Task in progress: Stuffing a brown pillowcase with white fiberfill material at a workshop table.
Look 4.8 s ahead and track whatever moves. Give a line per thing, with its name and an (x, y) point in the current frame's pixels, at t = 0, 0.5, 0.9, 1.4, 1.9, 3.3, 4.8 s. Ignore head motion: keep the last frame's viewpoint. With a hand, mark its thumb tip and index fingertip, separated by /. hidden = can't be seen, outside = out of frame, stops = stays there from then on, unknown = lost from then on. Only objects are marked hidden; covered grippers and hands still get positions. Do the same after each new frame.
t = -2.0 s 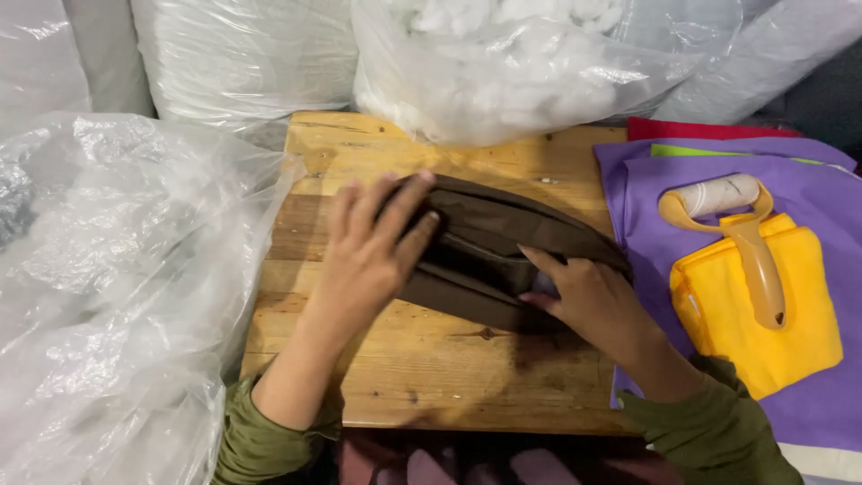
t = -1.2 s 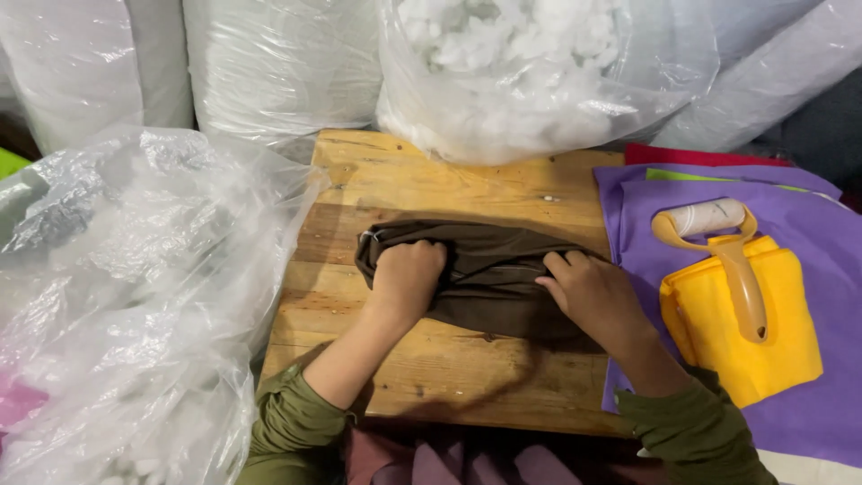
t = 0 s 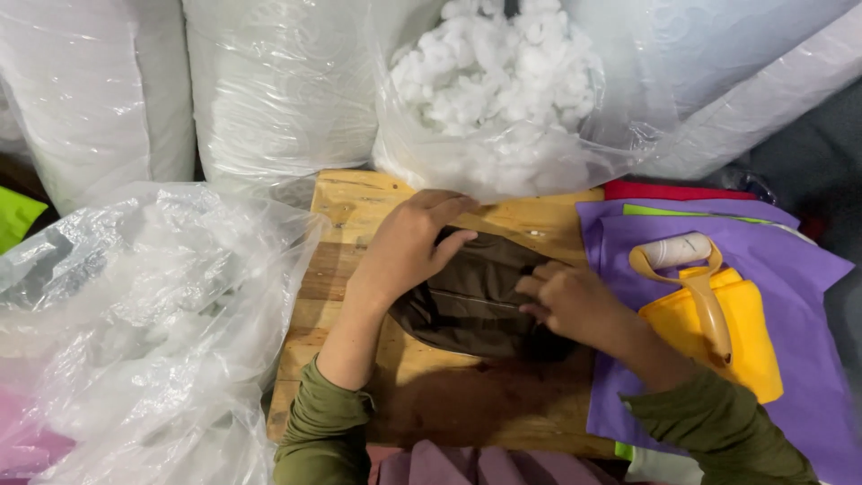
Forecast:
handful of white fiberfill: hidden hidden (530, 94) (569, 131) (495, 285) (475, 283) (489, 302)
left hand: (472, 235)/(473, 205) (467, 180)/(468, 146) (476, 185)/(479, 154) (522, 271)/(453, 121) (483, 279)/(497, 272) (464, 257)/(427, 253) (473, 303)/(479, 287)
right hand: (522, 311)/(530, 293) (515, 112)/(522, 46) (532, 109)/(519, 105) (562, 148)/(572, 144) (518, 296)/(510, 293) (501, 302)/(503, 280) (503, 314)/(487, 305)

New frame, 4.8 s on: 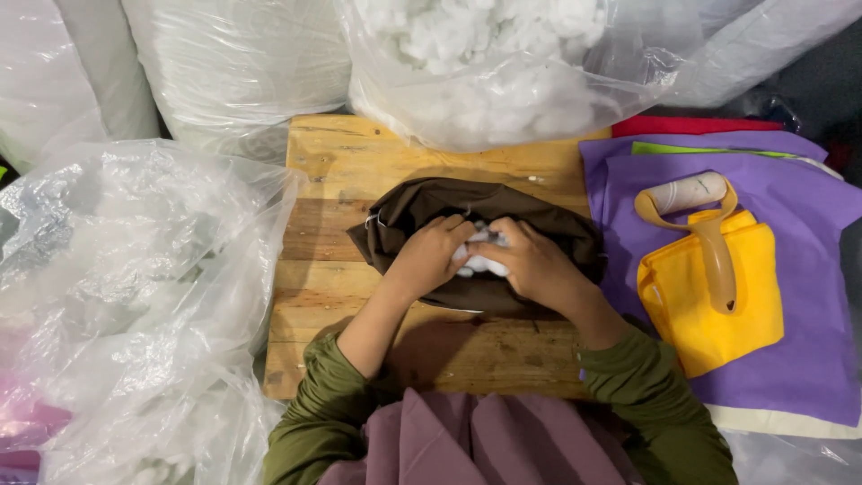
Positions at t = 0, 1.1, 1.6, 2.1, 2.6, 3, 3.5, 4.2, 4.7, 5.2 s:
handful of white fiberfill: (482, 253) (470, 237) (480, 240) (480, 240) (480, 240) hidden hidden hidden hidden hidden
handful of white fiberfill: hidden hidden hidden outside (582, 85) (471, 230) (459, 229) (466, 233) (456, 238) (445, 227)
left hand: (466, 254)/(472, 237) (454, 254)/(461, 231) (430, 206)/(428, 195) (434, 208)/(430, 185) (456, 255)/(397, 169) (495, 265)/(490, 214) (437, 217)/(434, 207) (448, 232)/(459, 209) (455, 238)/(471, 197) (427, 220)/(421, 203)
right hand: (498, 264)/(481, 255) (486, 256)/(477, 241) (430, 38)/outside (465, 13)/outside (584, 104)/(609, 47) (482, 261)/(476, 216) (523, 236)/(521, 244) (500, 239)/(495, 231) (467, 258)/(466, 228) (461, 255)/(463, 233)

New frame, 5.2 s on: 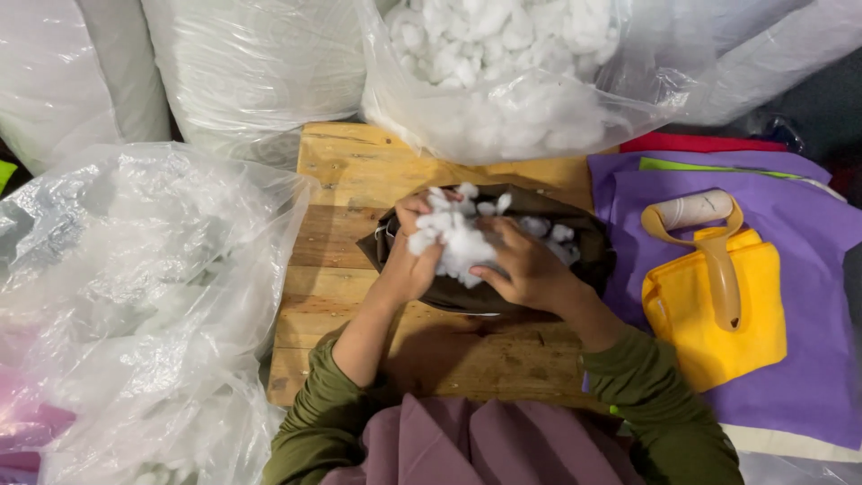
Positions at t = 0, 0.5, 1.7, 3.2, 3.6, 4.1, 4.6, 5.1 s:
handful of white fiberfill: (455, 237) (472, 257) (485, 250) (481, 243) (475, 246) hidden hidden hidden
handful of white fiberfill: hidden hidden hidden hidden hidden hidden (474, 3) (571, 18)
left hand: (438, 230)/(433, 213) (479, 256)/(480, 244) (455, 278)/(451, 249) (459, 255)/(450, 260) (461, 241)/(453, 240) (449, 219)/(449, 205) (459, 225)/(459, 206) (469, 237)/(459, 195)
right hand: (470, 266)/(472, 244) (484, 254)/(474, 250) (534, 293)/(513, 262) (508, 241)/(510, 231) (497, 260)/(489, 233) (527, 194)/(518, 176) (479, 33)/outside (612, 67)/(556, 49)

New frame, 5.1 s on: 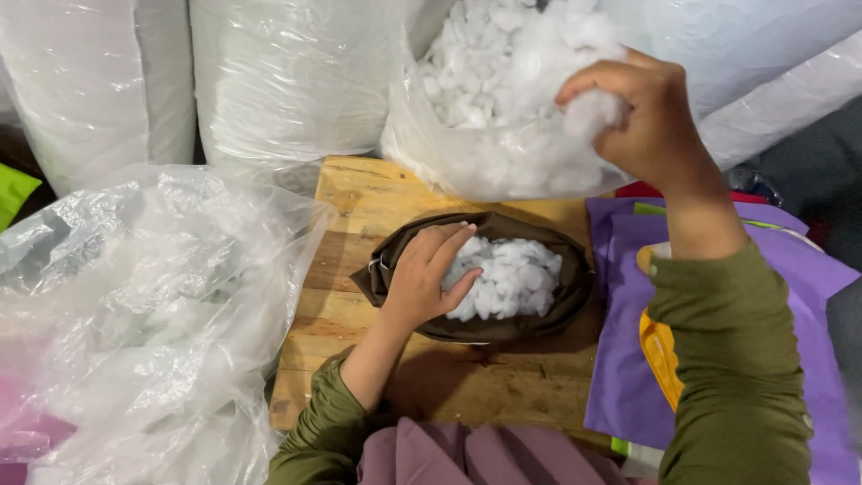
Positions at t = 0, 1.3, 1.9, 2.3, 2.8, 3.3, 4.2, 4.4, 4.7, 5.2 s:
handful of white fiberfill: (576, 84) (461, 267) (465, 276) (493, 280) (491, 277) (476, 275) (495, 271) (492, 279) (481, 281) (482, 276)
left hand: (481, 268)/(473, 229) (418, 259)/(433, 235) (433, 258)/(450, 261) (480, 285)/(483, 264) (466, 277)/(471, 256) (452, 279)/(450, 265) (478, 293)/(482, 283) (473, 309)/(480, 298) (468, 296)/(470, 274) (467, 281)/(469, 261)
right hand: (612, 125)/(564, 108) (494, 289)/(490, 266) (485, 285)/(492, 293) (532, 278)/(521, 286) (529, 288)/(527, 282) (505, 290)/(495, 274) (527, 279)/(512, 278) (508, 297)/(503, 293) (491, 293)/(481, 273) (494, 293)/(486, 281)

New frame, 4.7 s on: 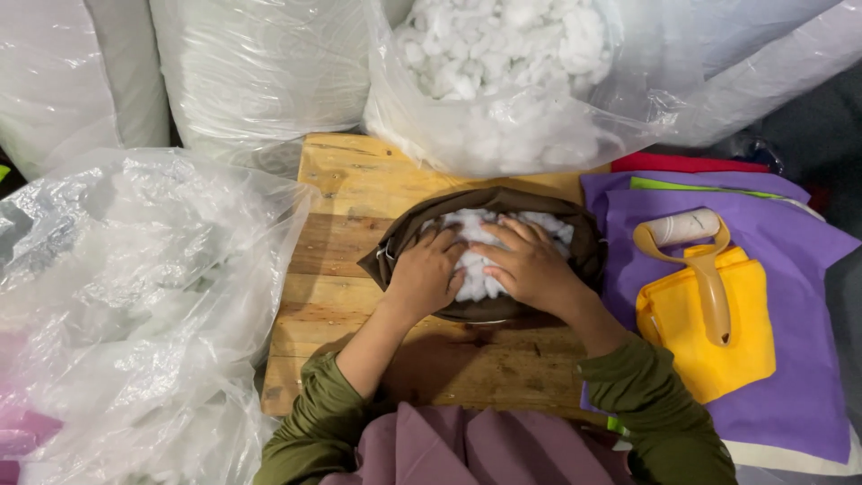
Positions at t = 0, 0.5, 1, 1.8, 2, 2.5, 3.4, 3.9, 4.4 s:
handful of white fiberfill: hidden hidden hidden (612, 15) (656, 61) (486, 245) (472, 249) (461, 250) (463, 265)
left hand: (461, 274)/(463, 251) (459, 259)/(461, 238) (455, 234)/(457, 225) (451, 231)/(454, 227) (470, 248)/(463, 232) (507, 289)/(491, 214) (448, 235)/(454, 235) (446, 243)/(456, 215) (477, 277)/(466, 225)
right hand: (484, 271)/(474, 250) (487, 271)/(479, 259) (560, 95)/(561, 14) (634, 35)/outside (639, 86)/(667, 66) (497, 291)/(490, 252) (510, 272)/(508, 263) (498, 249)/(492, 231) (475, 282)/(472, 268)

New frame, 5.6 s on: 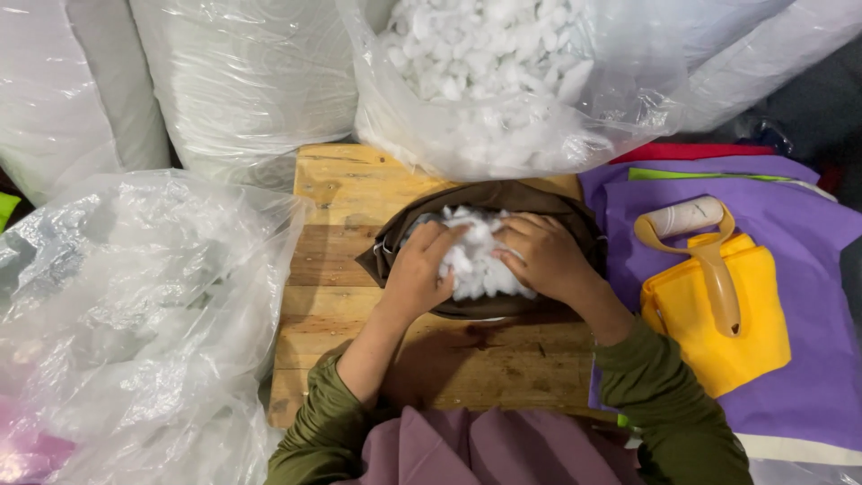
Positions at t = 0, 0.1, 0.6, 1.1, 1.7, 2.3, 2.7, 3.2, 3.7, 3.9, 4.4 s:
handful of white fiberfill: (474, 253) (482, 252) (476, 251) (479, 251) (470, 257) (458, 250) (453, 248) hidden hidden hidden hidden
left hand: (446, 265)/(465, 229) (444, 263)/(467, 236) (420, 248)/(433, 218) (440, 262)/(461, 228) (450, 271)/(455, 248) (430, 258)/(425, 261) (436, 262)/(447, 227) (423, 239)/(421, 206) (469, 255)/(470, 240) (516, 292)/(524, 248) (499, 272)/(506, 236)
right hand: (496, 253)/(496, 238) (512, 236)/(512, 235) (528, 249)/(512, 240) (505, 247)/(496, 243) (472, 285)/(479, 277) (453, 283)/(458, 273) (438, 286)/(444, 274) (519, 265)/(511, 258) (524, 263)/(512, 254) (543, 259)/(530, 261) (543, 255)/(529, 251)

